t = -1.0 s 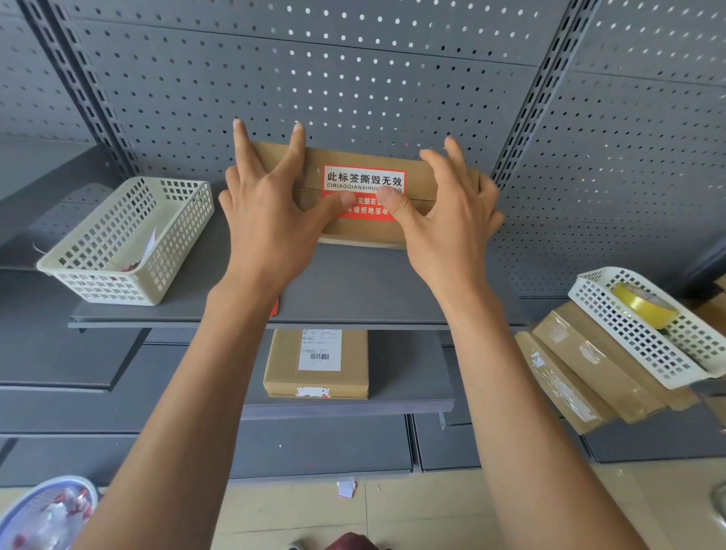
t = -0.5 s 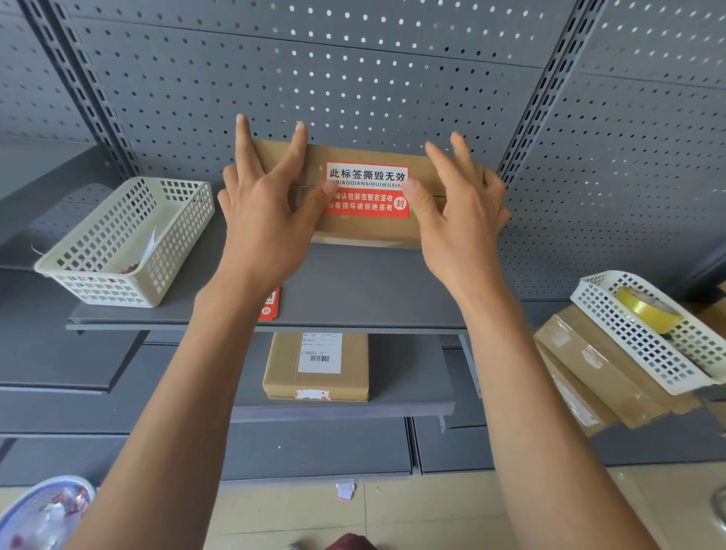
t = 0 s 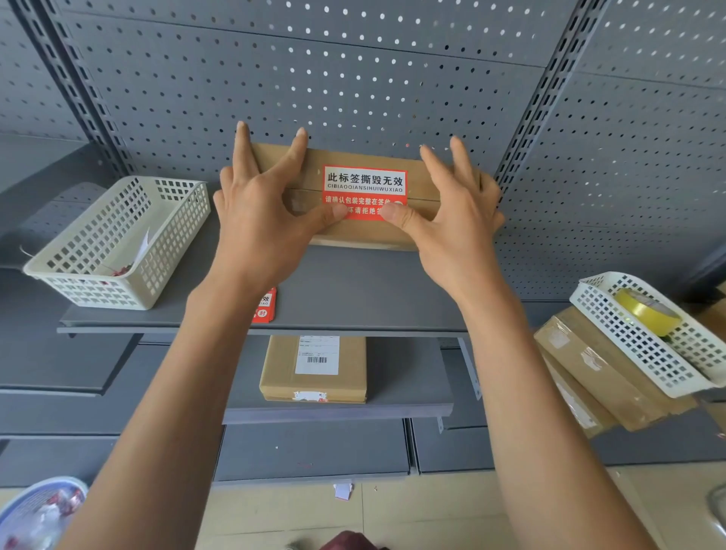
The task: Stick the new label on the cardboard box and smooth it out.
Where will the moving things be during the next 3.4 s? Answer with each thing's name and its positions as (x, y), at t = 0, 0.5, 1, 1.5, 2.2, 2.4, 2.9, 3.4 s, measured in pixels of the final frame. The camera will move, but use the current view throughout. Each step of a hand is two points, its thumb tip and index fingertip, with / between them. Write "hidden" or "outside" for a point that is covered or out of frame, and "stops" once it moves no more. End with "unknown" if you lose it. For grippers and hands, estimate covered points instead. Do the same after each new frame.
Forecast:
brown cardboard box with red and white label: (366, 196) (366, 194) (359, 204) (360, 211) (360, 213) (359, 216) (353, 229) (356, 237)
left hand: (346, 202)/(302, 127) (323, 182)/(310, 132) (318, 181)/(309, 152) (330, 177)/(316, 162) (308, 188)/(314, 166) (310, 201)/(310, 172) (311, 250)/(315, 218) (313, 282)/(317, 255)
right hand: (380, 201)/(424, 143) (405, 193)/(423, 150) (403, 188)/(408, 161) (383, 176)/(411, 177) (416, 198)/(408, 178) (413, 204)/(406, 181) (405, 250)/(403, 228) (402, 283)/(400, 265)

